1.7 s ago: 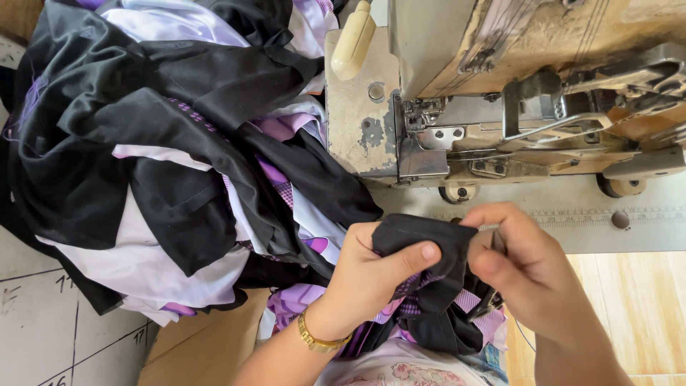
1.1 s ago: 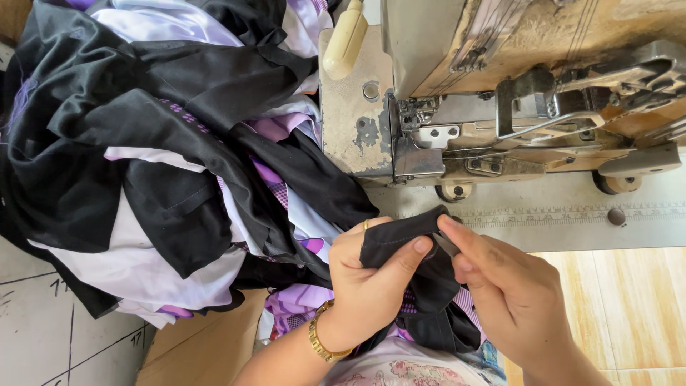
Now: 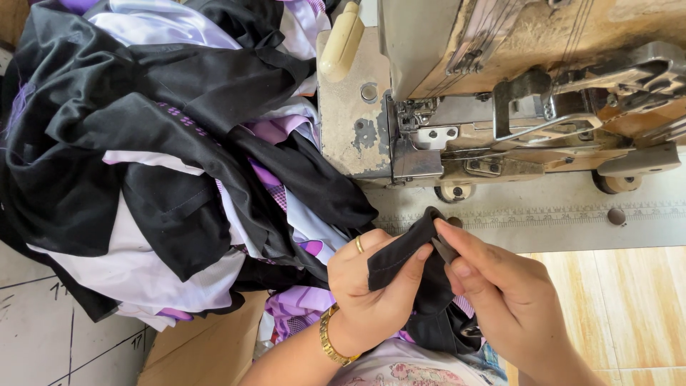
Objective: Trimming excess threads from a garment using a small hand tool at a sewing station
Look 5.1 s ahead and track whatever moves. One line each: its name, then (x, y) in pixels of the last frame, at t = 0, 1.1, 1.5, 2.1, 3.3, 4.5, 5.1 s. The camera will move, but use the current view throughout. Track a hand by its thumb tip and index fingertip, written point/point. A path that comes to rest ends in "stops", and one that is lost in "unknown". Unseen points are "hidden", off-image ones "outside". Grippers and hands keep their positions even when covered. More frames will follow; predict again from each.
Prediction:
black-handled metal scissors: (450, 254) (445, 251) (447, 249) (449, 249) (494, 294) (532, 203) (532, 203)
left hand: (423, 249)/(418, 261) (420, 239)/(405, 271) (421, 242)/(426, 242) (424, 238)/(414, 262) (421, 232)/(407, 251) (440, 235)/(399, 257) (437, 266)/(435, 269)
right hand: (460, 268)/(445, 227) (456, 266)/(446, 226) (456, 263)/(444, 225) (458, 263)/(443, 226) (480, 243)/(459, 206) (465, 220)/(459, 229) (462, 277)/(456, 270)

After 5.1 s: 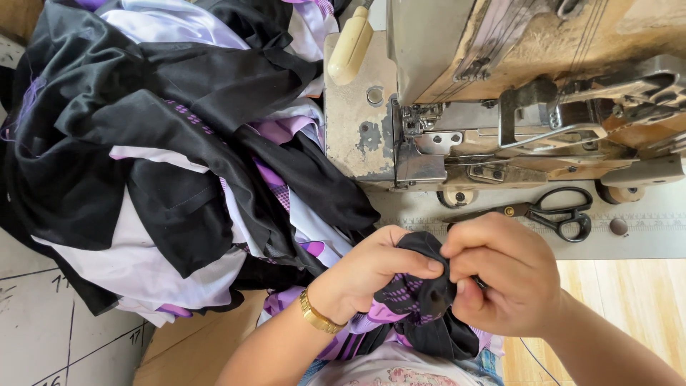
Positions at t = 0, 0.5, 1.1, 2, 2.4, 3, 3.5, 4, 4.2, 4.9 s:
black and purple patterned jersey: (411, 302) (412, 305) (404, 311) (417, 311) (414, 312) (405, 304) (408, 311) (410, 317) (397, 310) (394, 288)
left hand: (439, 272)/(436, 274) (446, 272)/(441, 272) (439, 254)/(447, 241) (420, 288)/(433, 258) (427, 285)/(436, 266) (387, 252)/(410, 236) (425, 263)/(437, 246) (455, 285)/(435, 277) (425, 250)/(403, 256) (401, 200)/(407, 213)
right hand: (464, 283)/(458, 277) (472, 276)/(474, 284) (461, 255)/(462, 225) (458, 273)/(460, 268) (473, 277)/(481, 286) (472, 224)/(464, 228) (458, 245)/(451, 253) (471, 257)/(485, 266) (502, 200)/(525, 217) (439, 220)/(435, 199)

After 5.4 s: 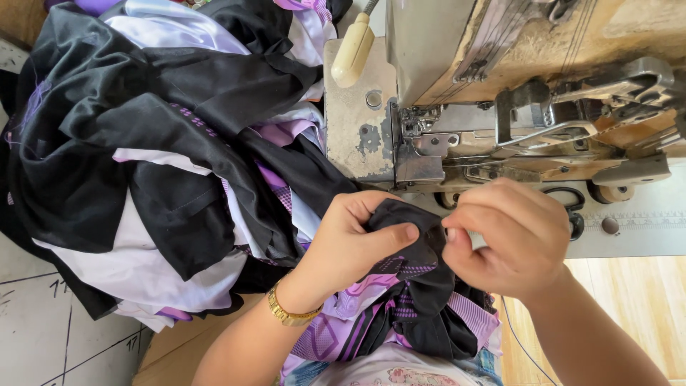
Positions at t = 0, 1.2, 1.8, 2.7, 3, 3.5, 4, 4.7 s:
black and purple patterned jersey: (397, 287) (398, 293) (400, 294) (400, 295) (388, 284) (301, 205) (302, 234) (233, 188)
left hand: (417, 231)/(414, 230) (437, 263)/(413, 261) (427, 245)/(429, 237) (382, 248)/(377, 254) (355, 229)/(335, 232) (200, 73)/(179, 77) unknown
right hand: (451, 225)/(448, 217) (465, 258)/(466, 269) (446, 242)/(442, 212) (485, 250)/(478, 248) (623, 200)/(620, 202) (444, 299)/(445, 302) (467, 272)/(456, 272) (482, 306)/(463, 317)

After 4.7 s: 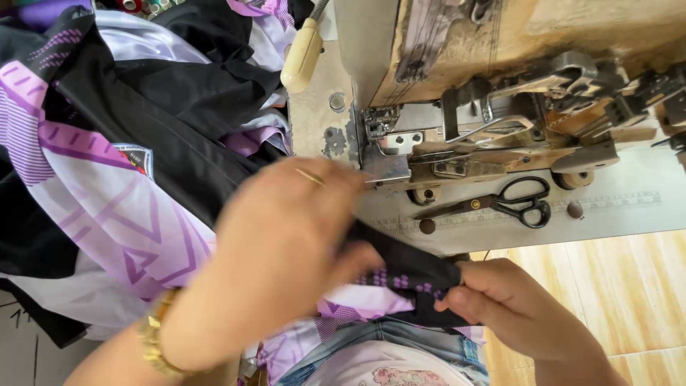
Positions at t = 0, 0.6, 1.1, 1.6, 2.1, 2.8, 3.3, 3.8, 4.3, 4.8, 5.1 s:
black-handled metal scissors: (494, 202) (494, 202) (494, 202) (494, 202) (514, 205) (485, 220) (485, 222) (480, 227) (449, 232) (442, 250) (443, 248)
black and purple patterned jersey: (198, 198) (268, 234) (278, 242) (223, 180) (208, 216) (196, 218) stops
left hand: (383, 264)/(370, 193) (305, 244)/(310, 244) (174, 147)/(161, 133) (28, 47)/(7, 45) (357, 237)/(345, 240) (375, 263)/(379, 267) (373, 261)/(376, 263) (378, 237)/(372, 248) (393, 225)/(386, 237) (374, 210)/(383, 217) (374, 206)/(375, 223)
right hand: (453, 297)/(437, 310) (571, 359)/(535, 339) unknown

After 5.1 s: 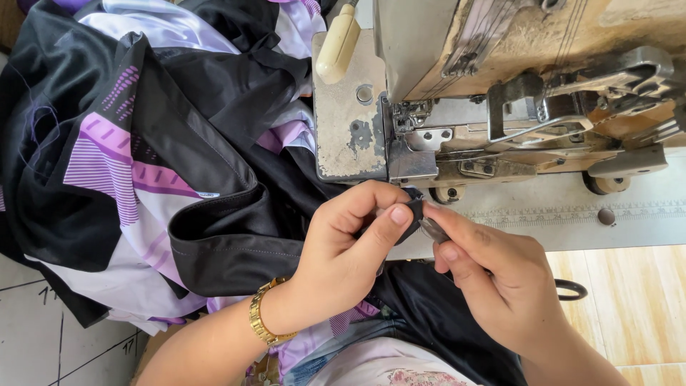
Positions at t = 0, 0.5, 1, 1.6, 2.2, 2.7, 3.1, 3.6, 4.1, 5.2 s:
black-handled metal scissors: (488, 263) (484, 266) (490, 265) (472, 260) (482, 266) (495, 269) (494, 268) (495, 269) (484, 263) (465, 235)
left hand: (402, 209)/(402, 226) (404, 219)/(400, 236) (410, 219)/(400, 241) (418, 224)/(407, 245) (406, 213)/(411, 233) (417, 223)/(417, 238) (415, 221)/(413, 242) (419, 231)/(415, 244) (418, 222)/(413, 248) (424, 218)/(420, 241)
right hand: (448, 251)/(433, 209) (447, 252)/(432, 225) (450, 254)/(436, 223) (462, 249)/(446, 212) (461, 259)/(446, 217) (464, 256)/(444, 222) (458, 263)/(445, 228) (457, 269)/(443, 229) (455, 265)/(445, 230) (437, 242)/(436, 206)

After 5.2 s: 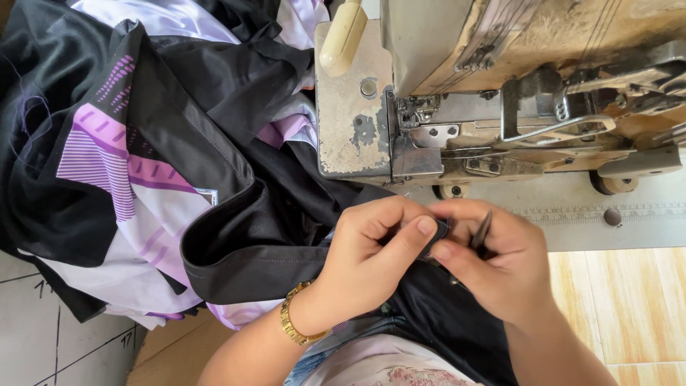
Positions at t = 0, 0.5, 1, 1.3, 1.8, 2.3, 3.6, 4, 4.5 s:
black-handled metal scissors: (476, 244) (478, 257) (499, 271) (494, 270) (494, 270) (498, 277) (497, 273) (504, 246) (480, 240)
left hand: (428, 220)/(423, 243) (403, 214)/(402, 236) (410, 224)/(411, 240) (414, 231)/(405, 253) (412, 220)/(411, 244) (418, 230)/(415, 244) (423, 227)/(413, 249) (427, 234)/(422, 253) (425, 239)/(417, 239)
right hand: (440, 243)/(440, 206) (479, 253)/(459, 205) (456, 259)/(442, 218) (449, 266)/(438, 221) (466, 262)/(454, 215) (460, 266)/(446, 224) (453, 246)/(457, 225) (458, 251)/(455, 254) (440, 235)/(442, 214)

